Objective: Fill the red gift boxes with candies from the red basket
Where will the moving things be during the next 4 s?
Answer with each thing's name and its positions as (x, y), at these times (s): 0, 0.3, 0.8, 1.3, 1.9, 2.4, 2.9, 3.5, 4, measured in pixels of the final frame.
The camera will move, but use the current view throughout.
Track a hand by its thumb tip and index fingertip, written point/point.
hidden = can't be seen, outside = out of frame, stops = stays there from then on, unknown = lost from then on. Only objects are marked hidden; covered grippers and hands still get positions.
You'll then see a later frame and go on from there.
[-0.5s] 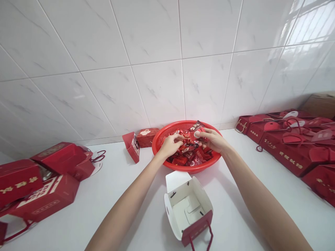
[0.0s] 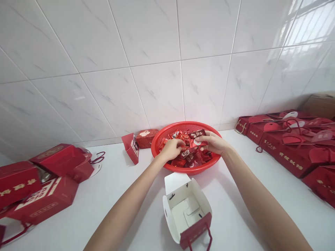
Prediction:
red gift box with red cord handles: (187, 213) (187, 213) (187, 213) (187, 213) (191, 218) (186, 219) (187, 224) (186, 237) (182, 219)
handful of dark red wrapped candies: (198, 137) (198, 136) (200, 135) (188, 175) (187, 222) (176, 229) hidden hidden hidden
bright red wrapped candy: (183, 147) (184, 138) (196, 214) (196, 214) hidden hidden hidden hidden hidden
left hand: (179, 147)/(186, 146) (179, 138)/(183, 134) (178, 166)/(185, 167) (165, 219)/(171, 207) (166, 223)/(172, 221) (155, 230)/(170, 205) outside/(185, 229) (179, 237)/(187, 209) (178, 223)/(182, 204)
right hand: (195, 140)/(195, 137) (193, 139)/(193, 135) (195, 139)/(193, 133) (181, 189)/(177, 193) (192, 195)/(182, 188) (203, 204)/(203, 197) (198, 206)/(198, 201) (197, 222)/(182, 209) (200, 208)/(196, 199)

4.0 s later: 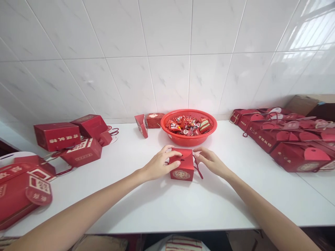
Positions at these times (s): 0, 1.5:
left hand: (180, 162)/(182, 156) (175, 163)/(180, 137)
right hand: (194, 154)/(192, 154) (183, 144)/(178, 136)

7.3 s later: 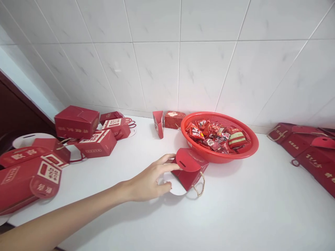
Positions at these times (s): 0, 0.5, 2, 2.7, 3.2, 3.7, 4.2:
red gift box with tan rope handles: (187, 172) (189, 178) (196, 191) (206, 178) (210, 179) (204, 182) (204, 182)
left hand: (168, 183)/(189, 168) (174, 196)/(191, 158) (195, 216)/(194, 160) (211, 193)/(205, 156) (215, 180)/(202, 148) (212, 148)/(204, 147) (204, 152)/(207, 140)

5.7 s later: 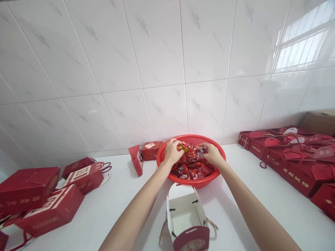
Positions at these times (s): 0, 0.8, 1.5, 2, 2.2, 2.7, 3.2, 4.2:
left hand: (182, 151)/(183, 145) (192, 175)/(189, 166) (192, 175)/(194, 165) (190, 173)/(192, 168) (189, 171)/(192, 164) (189, 167)/(192, 160) (192, 174)/(192, 165) (191, 173)/(194, 164)
right hand: (206, 156)/(198, 147) (203, 152)/(199, 147) stops

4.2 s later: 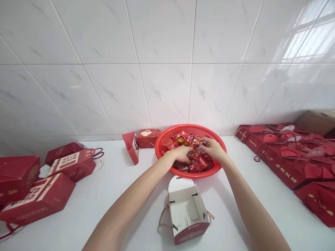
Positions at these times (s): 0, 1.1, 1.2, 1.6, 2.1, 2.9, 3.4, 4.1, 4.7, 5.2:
left hand: (189, 165)/(192, 156) (190, 165)/(192, 156) (190, 164)/(191, 156) (190, 164)/(192, 157) (189, 164)/(192, 156) (189, 159)/(194, 149) (189, 143)/(190, 130) (190, 143)/(191, 126) (185, 144)/(191, 141) (191, 158)/(197, 147)
right hand: (201, 146)/(197, 142) (200, 146)/(196, 142) (199, 146)/(196, 142) (200, 146)/(197, 142) (200, 147)/(197, 143) (203, 145)/(198, 140) (203, 143)/(200, 134) (193, 147)/(195, 148) (202, 141)/(203, 141) (205, 141)/(207, 140)

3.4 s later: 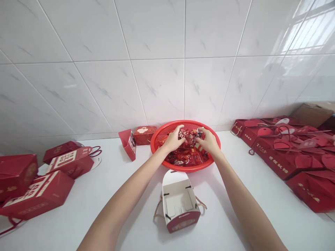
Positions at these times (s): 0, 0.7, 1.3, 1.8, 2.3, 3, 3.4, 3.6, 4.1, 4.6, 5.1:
handful of assorted wrapped candies: (199, 136) (194, 141) (198, 140) (202, 137) (199, 139) (197, 138) (196, 139) (196, 139) (195, 140) (196, 139) (200, 138)
red candy packet with gold print: hidden hidden hidden hidden hidden (180, 140) (181, 138) (183, 138) (183, 147) (185, 146) (185, 138)
left hand: (184, 139)/(185, 126) (184, 139)/(186, 122) (180, 139)/(186, 136) (187, 153)/(192, 142) (186, 156)/(187, 148) (181, 144)/(189, 133) (181, 140)/(185, 125) (184, 134)/(186, 127) (181, 142)/(188, 138) (185, 153)/(186, 143) (184, 139)/(187, 134)
right hand: (198, 138)/(195, 130) (188, 142)/(189, 143) (196, 136)/(197, 136) (199, 136)/(200, 135) (197, 135)/(199, 134) (196, 134)/(197, 135) (193, 135)/(196, 138) (192, 136)/(196, 139) (193, 139)/(196, 138) (197, 138)/(197, 134) (196, 134)/(199, 134)

